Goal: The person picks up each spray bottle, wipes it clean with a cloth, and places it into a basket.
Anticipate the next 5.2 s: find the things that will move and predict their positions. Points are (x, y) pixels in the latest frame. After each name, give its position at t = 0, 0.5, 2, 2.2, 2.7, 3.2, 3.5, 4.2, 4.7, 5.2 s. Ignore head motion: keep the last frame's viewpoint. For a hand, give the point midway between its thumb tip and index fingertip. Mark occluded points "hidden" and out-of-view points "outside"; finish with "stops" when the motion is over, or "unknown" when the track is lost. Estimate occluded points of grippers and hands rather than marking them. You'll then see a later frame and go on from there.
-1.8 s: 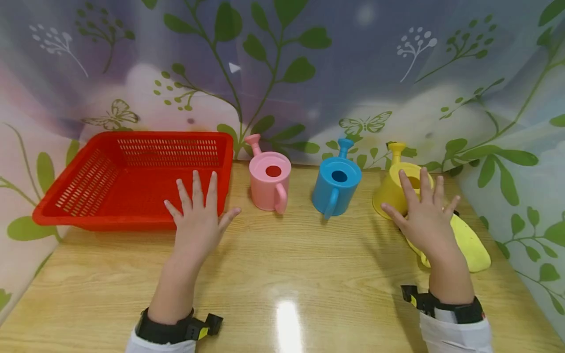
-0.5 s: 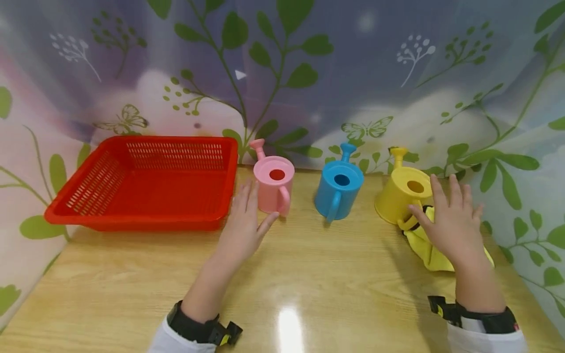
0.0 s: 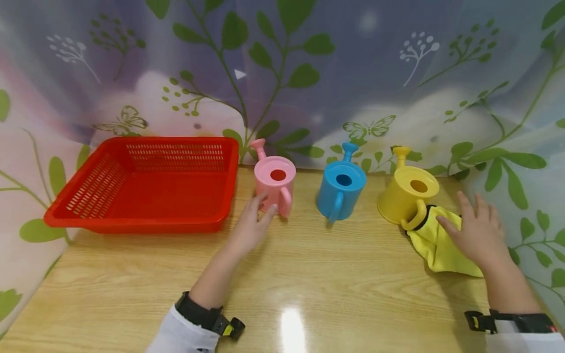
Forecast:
pink watering can: (275, 183) (275, 183) (273, 184) (271, 184) (269, 185) (267, 190) (268, 189) (281, 197) (299, 200) (301, 203)
yellow cloth with black trim: (443, 245) (443, 245) (444, 249) (444, 250) (443, 251) (454, 245) (463, 233) (454, 216) hidden (343, 209)
left hand: (274, 199) (286, 201) (285, 202) (282, 202) (275, 195) (267, 191) (263, 188) (262, 191) (275, 192) (274, 196)
right hand: (440, 200) (428, 209) (420, 225) (422, 226) (427, 225) (446, 210) (459, 197) (461, 176) (400, 171) (352, 183)

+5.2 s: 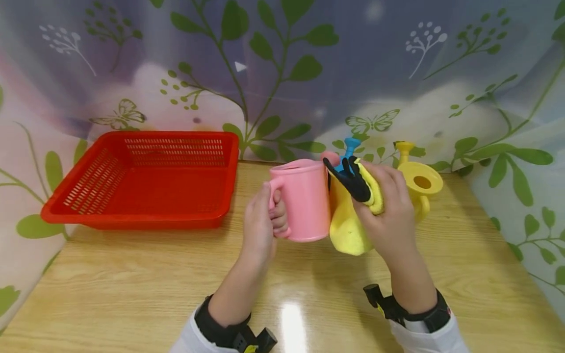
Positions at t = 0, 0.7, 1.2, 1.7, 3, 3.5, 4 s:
pink watering can: (303, 200) (305, 209) (303, 211) (302, 213) (294, 191) stops
yellow cloth with black trim: (353, 209) (339, 216) (338, 217) (339, 217) (328, 227) (329, 230) (327, 224)
left hand: (275, 192) (284, 198) (286, 200) (289, 205) (261, 194) stops
right hand: (355, 180) (318, 196) (311, 200) (309, 200) (294, 222) (295, 227) (296, 213)

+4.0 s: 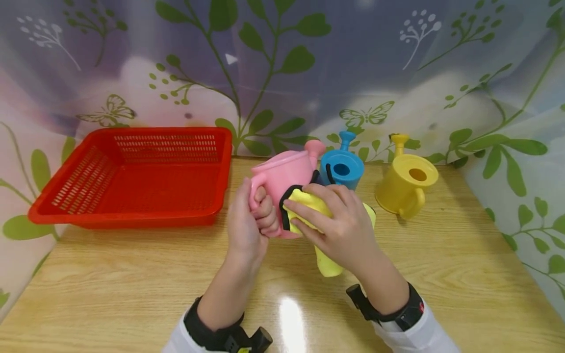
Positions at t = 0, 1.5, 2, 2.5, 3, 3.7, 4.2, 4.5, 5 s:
pink watering can: (287, 187) (283, 200) (282, 199) (284, 192) (287, 190) (287, 190) (286, 191) (286, 193) (286, 197)
yellow cloth with black trim: (321, 220) (312, 195) (314, 205) (316, 214) (320, 228) (326, 245) (323, 234) (320, 221) (320, 200)
right hand: (290, 209) (283, 177) (286, 188) (288, 199) (293, 215) (301, 229) (300, 215) (299, 203) (296, 175)

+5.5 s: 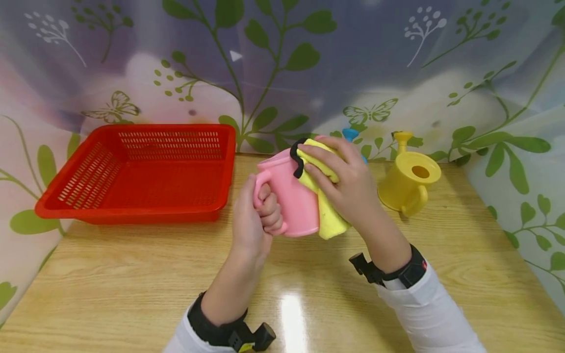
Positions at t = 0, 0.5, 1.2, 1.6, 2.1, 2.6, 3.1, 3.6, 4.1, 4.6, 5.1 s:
yellow cloth with black trim: (326, 187) (325, 195) (325, 215) (327, 225) (333, 237) (336, 238) (339, 233) (337, 219) (334, 204) (336, 190) (337, 193)
left hand: (260, 188) (257, 187) (251, 185) (249, 184) (247, 184) (249, 185) (251, 185) (257, 188) stops
right hand: (303, 160) (304, 170) (306, 194) (308, 203) (314, 218) (320, 216) (320, 208) (320, 192) (317, 173) (319, 157) (319, 160)

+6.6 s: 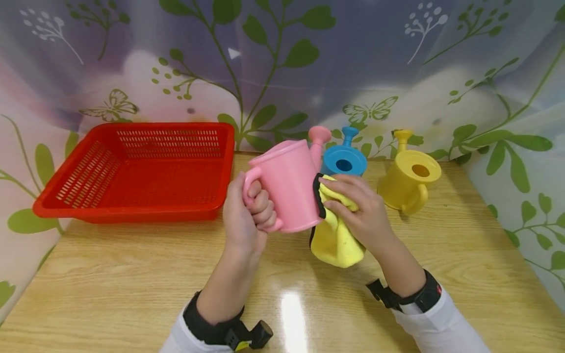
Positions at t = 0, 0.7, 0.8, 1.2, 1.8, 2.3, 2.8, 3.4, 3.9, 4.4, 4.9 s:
pink watering can: (290, 185) (290, 185) (291, 186) (294, 188) (297, 190) (298, 190) (302, 192) (299, 192) (295, 189) (292, 185) (291, 183)
yellow cloth with black trim: (336, 223) (342, 238) (342, 239) (343, 235) (340, 221) (341, 210) (344, 199) (342, 200) (340, 207) (339, 216) (340, 225)
left hand: (249, 185) (248, 186) (249, 186) (253, 187) (255, 189) (258, 189) (262, 190) (259, 190) (255, 188) (249, 187) (246, 186)
right hand: (323, 193) (330, 208) (331, 207) (333, 202) (330, 182) (329, 169) (329, 158) (328, 158) (327, 168) (325, 177) (328, 189)

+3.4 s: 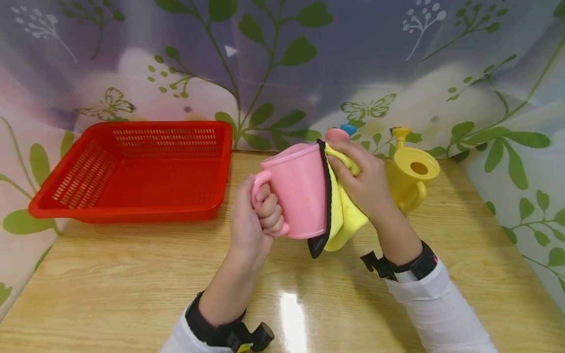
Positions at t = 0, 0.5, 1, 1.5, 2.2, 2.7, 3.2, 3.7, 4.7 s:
pink watering can: (298, 191) (293, 187) (290, 184) (289, 182) (293, 185) (298, 188) (303, 191) stops
yellow cloth with black trim: (341, 198) (339, 206) (338, 215) (339, 223) (346, 234) (347, 220) (347, 208) (350, 199) (348, 194)
left hand: (257, 189) (253, 187) (247, 186) (243, 185) (247, 186) (252, 187) stops
right hand: (327, 156) (325, 166) (323, 176) (326, 187) (334, 200) (332, 183) (332, 170) (338, 159) (334, 157)

